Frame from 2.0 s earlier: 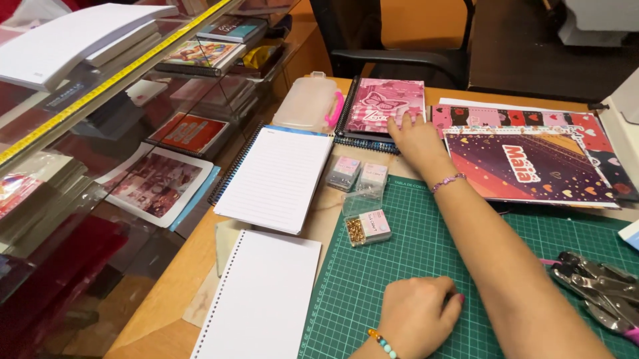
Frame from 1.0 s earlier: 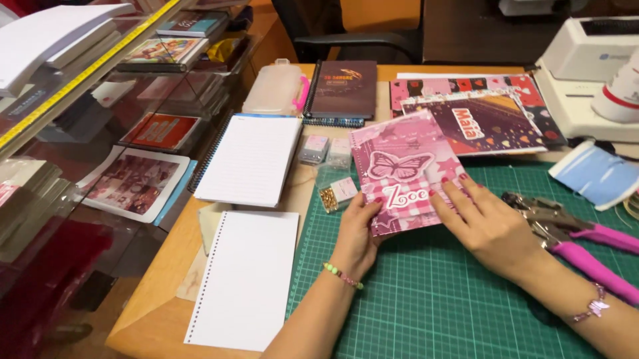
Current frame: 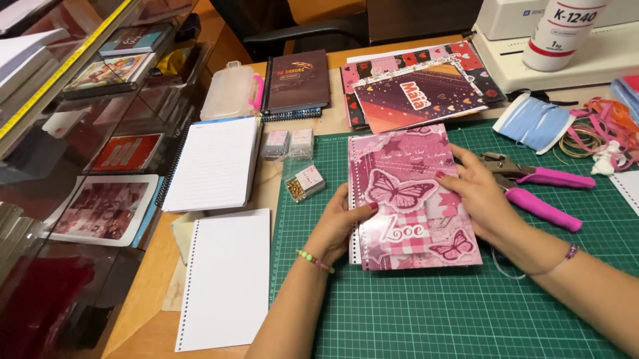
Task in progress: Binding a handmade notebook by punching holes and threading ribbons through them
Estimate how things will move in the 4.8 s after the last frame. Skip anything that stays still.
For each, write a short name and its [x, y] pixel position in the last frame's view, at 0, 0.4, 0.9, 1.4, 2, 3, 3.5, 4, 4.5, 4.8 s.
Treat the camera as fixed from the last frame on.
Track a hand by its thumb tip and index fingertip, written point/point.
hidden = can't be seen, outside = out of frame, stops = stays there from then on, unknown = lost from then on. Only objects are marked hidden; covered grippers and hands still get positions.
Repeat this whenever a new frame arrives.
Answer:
pink butterfly front cover reading Zoe: [415, 197] [406, 199] [411, 198] [422, 192] [455, 122] [426, 115] stops
pink back cover with white and grey inside: [355, 239] [395, 266] [382, 263] [359, 212] [390, 231] [412, 266] [405, 268] stops
short pink ribbon: hidden hidden hidden hidden hidden [411, 167] [401, 192] [442, 228] [429, 232] [427, 235]
black-handled scissors: [486, 237] [486, 237] [486, 237] [486, 237] [486, 237] [486, 237] [486, 237] [486, 237] [487, 237] [543, 209]
left hand: [378, 205]/[368, 186] [365, 195]/[361, 187] [352, 188]/[361, 188] [349, 189]/[354, 184] [357, 201]/[363, 195] [387, 232]/[389, 213] [386, 203]/[391, 172] [392, 231]/[390, 247] [400, 244]/[396, 261] [397, 243]/[393, 260]
right hand: [435, 179]/[442, 146] [442, 172]/[446, 158] [442, 178]/[442, 159] [453, 170]/[454, 151] [504, 121]/[491, 106] [428, 171]/[432, 170] [416, 201]/[408, 194] [473, 241]/[479, 227] [485, 238]/[493, 228] [544, 224]/[561, 212]

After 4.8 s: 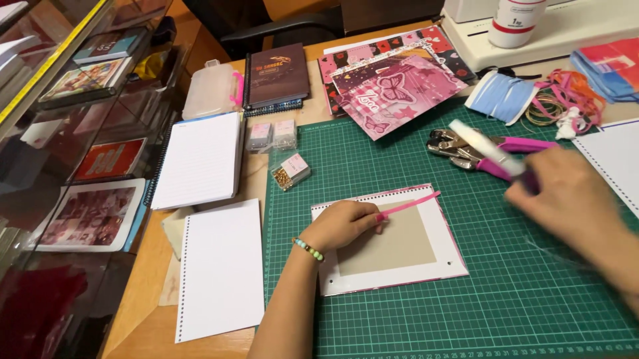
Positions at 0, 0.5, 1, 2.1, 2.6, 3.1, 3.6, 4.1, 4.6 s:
pink back cover with white and grey inside: [388, 241] [388, 241] [388, 241] [388, 241] [388, 241] [388, 241] [388, 241] [393, 232] [401, 228]
short pink ribbon: [408, 204] [417, 203] [413, 205] [368, 186] [369, 189] [364, 183] [375, 189] [469, 191] [389, 179]
black-handled scissors: [507, 166] [589, 178] [567, 182] stops
left hand: [381, 216]/[379, 233] [398, 220]/[398, 233] [394, 218]/[397, 215] [364, 181]/[361, 169] [365, 189]/[362, 171] [358, 183]/[357, 166] [361, 205]/[360, 187] [402, 287]/[425, 227] [407, 283]/[433, 221]
right hand: [515, 186]/[530, 174] [576, 192]/[602, 190] [406, 212]/[396, 189] [369, 185]/[351, 169] [374, 190]/[355, 169] [370, 183]/[366, 179] [376, 187]/[375, 186] [372, 179]/[370, 182] [367, 167]/[371, 169]

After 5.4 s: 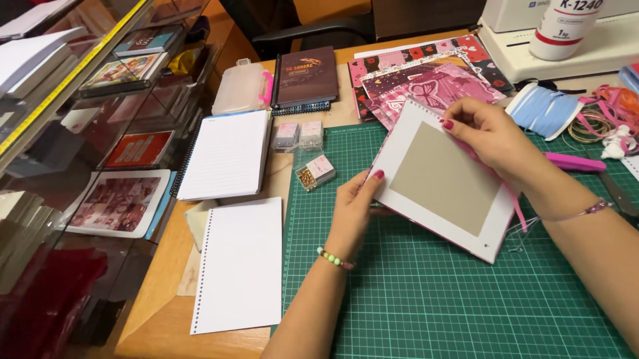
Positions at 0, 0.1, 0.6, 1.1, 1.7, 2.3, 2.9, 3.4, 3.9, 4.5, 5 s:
pink back cover with white and grey inside: [445, 182] [447, 177] [416, 202] [430, 206] [432, 206] [435, 205] [438, 204] [433, 203] [459, 234] [451, 228] [447, 222]
short pink ribbon: [494, 175] [495, 171] [469, 199] [437, 231] [444, 225] hidden hidden [461, 236] [450, 229] [386, 186] [476, 227]
left hand: [380, 175]/[386, 171] [383, 180]/[389, 173] [358, 184]/[358, 205] [368, 182]/[376, 215] [366, 181]/[378, 215] [371, 183]/[384, 212] [369, 185]/[382, 214] [365, 180]/[381, 210] [378, 186]/[391, 195] [381, 185]/[387, 187] [370, 188]/[386, 182]
right hand: [445, 129]/[442, 126] [446, 127]/[444, 125] [394, 198]/[388, 199] [389, 196]/[384, 198] [397, 188]/[392, 190] [390, 193]/[386, 194] [396, 200]/[391, 203] [393, 194]/[383, 189] [396, 191]/[391, 176] [390, 184]/[388, 183] [395, 187]/[394, 184]

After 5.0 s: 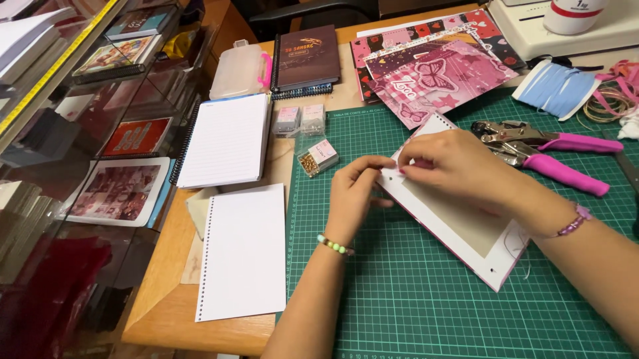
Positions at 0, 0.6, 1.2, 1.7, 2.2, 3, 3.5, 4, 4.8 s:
pink back cover with white and grey inside: [456, 206] [468, 196] [470, 198] [470, 198] [478, 208] stops
short pink ribbon: [487, 211] [429, 159] [421, 161] hidden hidden [514, 220] [446, 168] [449, 164] [435, 161]
left hand: [376, 172]/[392, 166] [395, 173]/[398, 156] [395, 171]/[398, 155] [396, 174]/[403, 157] [405, 184]/[409, 162] [410, 194]/[418, 192] [410, 193]/[417, 195] [408, 187]/[411, 191] [403, 181]/[393, 158]
right hand: [402, 170]/[401, 167] [414, 168]/[410, 168] [415, 167]/[410, 164] [407, 176]/[417, 172] [421, 180]/[428, 181] [426, 183]/[426, 172] [424, 186]/[424, 172] [424, 181]/[418, 168] [417, 176]/[414, 161]

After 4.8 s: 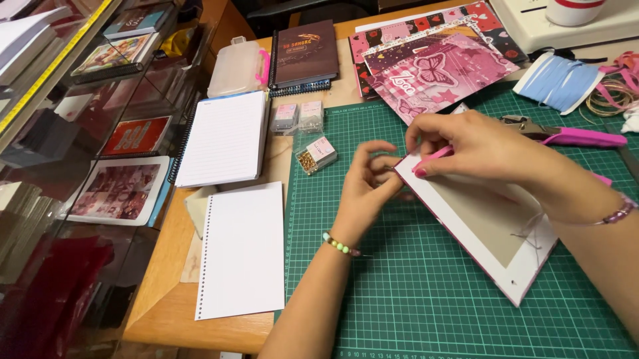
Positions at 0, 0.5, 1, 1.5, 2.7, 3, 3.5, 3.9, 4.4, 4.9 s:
pink back cover with white and grey inside: [479, 204] [475, 196] [437, 191] [450, 201] [462, 189] [470, 190] [473, 187] [473, 186] [466, 174] [465, 174]
short pink ribbon: [435, 156] [463, 141] [407, 134] [414, 153] [396, 161] hidden hidden hidden [417, 156] [445, 147]
left hand: [404, 176]/[393, 153] [370, 157]/[366, 156] [353, 158]/[370, 150] [383, 156]/[387, 154] [390, 172]/[374, 130] [393, 175]/[374, 127] [407, 177]/[386, 123] [409, 176]/[382, 121] [407, 172]/[410, 140] [399, 174]/[412, 154]
right hand: [417, 171]/[414, 155] [453, 101]/[454, 96] [417, 136]/[408, 127] [396, 155]/[387, 145] [401, 158]/[404, 154] [399, 163]/[411, 160] [414, 167]/[422, 161] [417, 159]/[424, 158] [421, 156]/[423, 155] [421, 161]/[430, 150]

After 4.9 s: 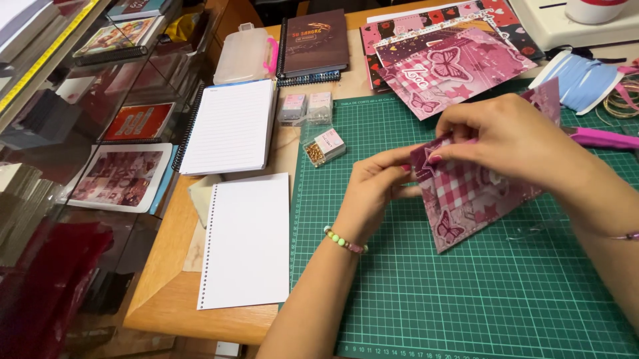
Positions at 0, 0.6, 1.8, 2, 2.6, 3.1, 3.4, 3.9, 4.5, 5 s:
pink back cover with white and grey inside: [479, 172] [476, 173] [478, 85] [456, 73] [406, 82] [384, 99] [374, 103] [361, 119] [471, 206] [465, 244]
short pink ribbon: [459, 144] [457, 154] hidden hidden hidden [437, 190] [429, 185] [425, 181] [414, 149] [377, 154]
left hand: [410, 170]/[424, 150] [422, 171]/[421, 174] [399, 160]/[408, 152] [409, 177]/[423, 169] [410, 167]/[429, 161] [428, 162]/[433, 161] [417, 156]/[421, 151] [404, 145]/[406, 140] [390, 151]/[384, 142] [419, 179]/[412, 173]
right hand: [434, 158]/[443, 146] [428, 171]/[438, 154] [431, 138]/[442, 124] [448, 151]/[459, 141] [443, 140]/[454, 127] [436, 143]/[440, 125] [430, 137]/[431, 124] [408, 143]/[414, 124] [413, 151]/[393, 151] [429, 154]/[397, 117]

